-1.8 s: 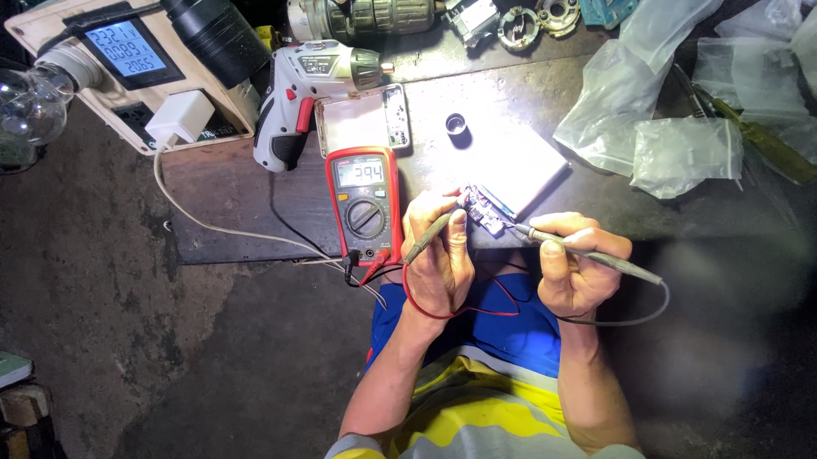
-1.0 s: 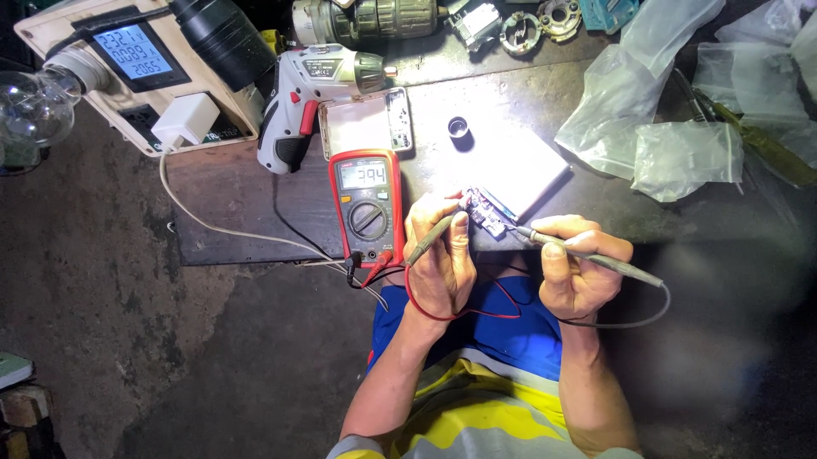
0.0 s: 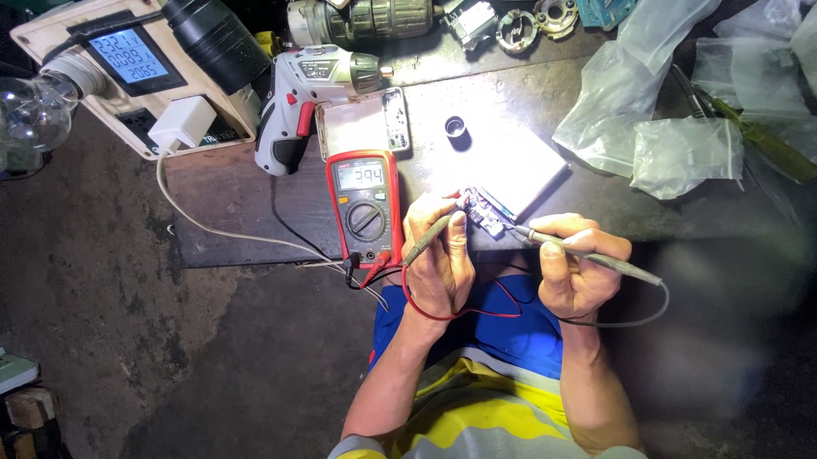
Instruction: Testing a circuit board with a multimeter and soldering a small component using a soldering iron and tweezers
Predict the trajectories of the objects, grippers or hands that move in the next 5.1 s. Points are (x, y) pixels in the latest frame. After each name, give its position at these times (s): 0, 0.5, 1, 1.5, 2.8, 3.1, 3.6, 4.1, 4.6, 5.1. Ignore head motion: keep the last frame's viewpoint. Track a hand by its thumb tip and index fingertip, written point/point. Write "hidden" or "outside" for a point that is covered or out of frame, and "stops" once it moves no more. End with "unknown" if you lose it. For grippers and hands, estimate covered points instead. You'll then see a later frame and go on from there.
right hand: (548, 240)/(562, 248) (548, 240)/(564, 249) (550, 242)/(567, 248) (549, 241)/(566, 249) (553, 238)/(581, 239) (555, 237)/(581, 239) (555, 236)/(581, 238) (552, 239)/(579, 239) (548, 241)/(566, 252) (550, 242)/(568, 248)

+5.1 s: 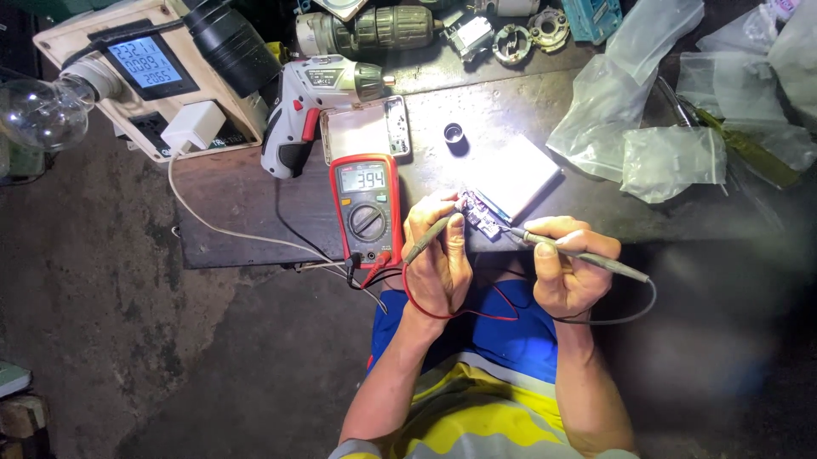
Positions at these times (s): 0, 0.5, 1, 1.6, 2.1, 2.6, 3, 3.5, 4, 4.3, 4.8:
multimeter probe with red lead: (429, 236) (415, 340) (406, 395) (374, 410) (369, 389) (377, 361) (430, 359) (436, 279) (442, 261) stops
multimeter probe with black lead: (578, 252) (595, 251) (620, 228) (629, 228) (608, 210) (623, 202) (607, 211) (598, 221) (593, 224) stops
left hand: (454, 220)/(450, 211) (447, 313)/(442, 294) (417, 379)/(419, 365) (386, 390)/(387, 368) (377, 375)/(378, 357) (391, 344)/(392, 334) (460, 330)/(457, 306) (465, 248)/(455, 233) (470, 225)/(461, 213) stops
right hand: (545, 241)/(562, 248) (562, 238)/(584, 247) (590, 220)/(612, 216) (606, 221)/(625, 210) (578, 211)/(599, 201) (575, 204)/(600, 196) (568, 206)/(587, 207) (557, 216)/(576, 219) (550, 217)/(567, 222) stops

